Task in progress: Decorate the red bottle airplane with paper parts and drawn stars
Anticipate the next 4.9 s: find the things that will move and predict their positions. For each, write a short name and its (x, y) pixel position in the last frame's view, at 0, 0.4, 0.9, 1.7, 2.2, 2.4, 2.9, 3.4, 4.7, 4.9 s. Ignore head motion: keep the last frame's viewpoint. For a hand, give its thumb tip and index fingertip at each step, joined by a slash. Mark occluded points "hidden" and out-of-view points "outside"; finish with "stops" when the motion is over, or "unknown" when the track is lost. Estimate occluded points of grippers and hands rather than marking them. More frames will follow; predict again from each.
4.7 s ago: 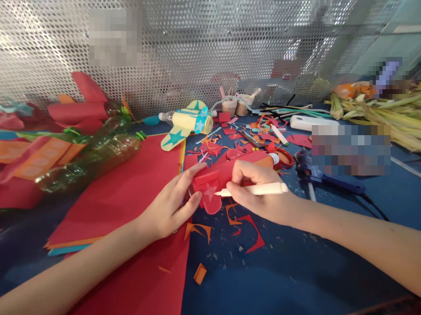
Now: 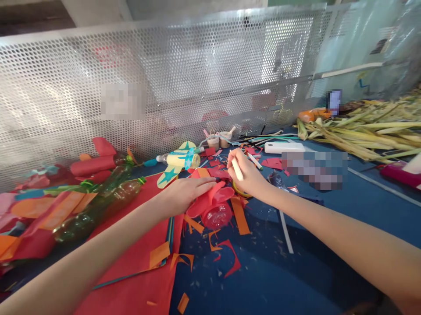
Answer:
red bottle airplane: (210, 198) (208, 193) (214, 193) (202, 204) stops
white marker pen: (236, 167) (246, 155) (269, 164) (260, 193) (260, 193) (258, 194) (258, 194) (256, 196) (258, 197) (259, 195)
left hand: (195, 195)/(217, 185) (201, 204)/(203, 191) (223, 210)/(213, 189) (210, 222)/(231, 207) (211, 221)/(233, 205) (210, 219)/(231, 203) (209, 220)/(230, 205) (209, 219)/(230, 205) stops
right hand: (230, 169)/(231, 163) (238, 157)/(240, 149) (255, 158)/(253, 162) (240, 189)/(247, 191) (240, 191)/(250, 193) (238, 192)/(249, 194) (238, 193)/(248, 194) (237, 193)/(246, 196) (241, 195)/(251, 197) (241, 193)/(250, 195)

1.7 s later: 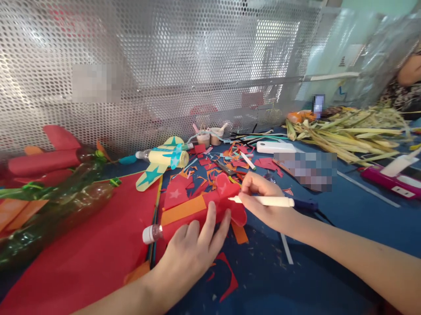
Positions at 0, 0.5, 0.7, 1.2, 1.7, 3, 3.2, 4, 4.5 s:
right hand: (239, 196)/(248, 198) (239, 198)/(251, 201) (237, 199)/(249, 201) (236, 200)/(248, 202) (235, 201)/(246, 203) (240, 203)/(252, 205) (240, 200)/(250, 203) (239, 193)/(249, 196) (246, 196)/(259, 199)

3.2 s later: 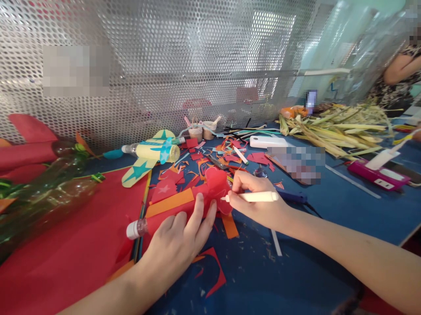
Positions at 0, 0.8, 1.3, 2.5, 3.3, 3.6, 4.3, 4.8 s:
white marker pen: (251, 197) (250, 192) (255, 190) (247, 195) (253, 189) stops
right hand: (229, 195)/(240, 198) (229, 188)/(239, 190) (236, 191)/(249, 193) (226, 192)/(238, 194) (230, 188)/(243, 190) stops

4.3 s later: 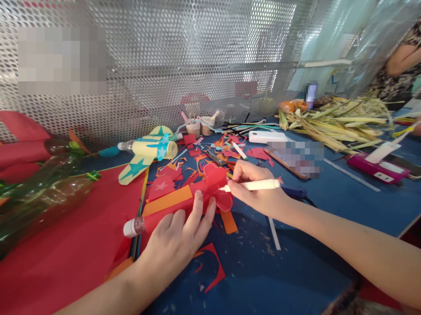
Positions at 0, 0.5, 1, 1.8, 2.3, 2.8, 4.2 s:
white marker pen: (251, 186) (253, 185) (252, 184) (251, 185) (253, 186) (246, 192) (248, 192)

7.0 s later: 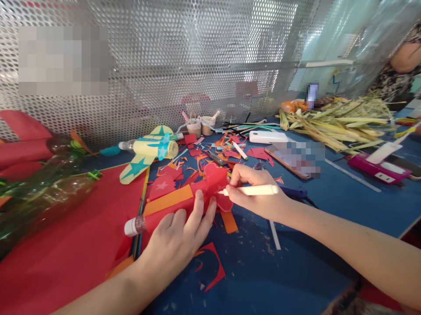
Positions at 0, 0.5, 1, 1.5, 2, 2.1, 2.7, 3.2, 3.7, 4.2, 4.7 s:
right hand: (228, 189)/(239, 192) (232, 183)/(246, 186) (230, 186)/(242, 189) (230, 186)/(241, 189) (230, 186)/(242, 189) (231, 186)/(242, 189) (232, 185)/(243, 188) stops

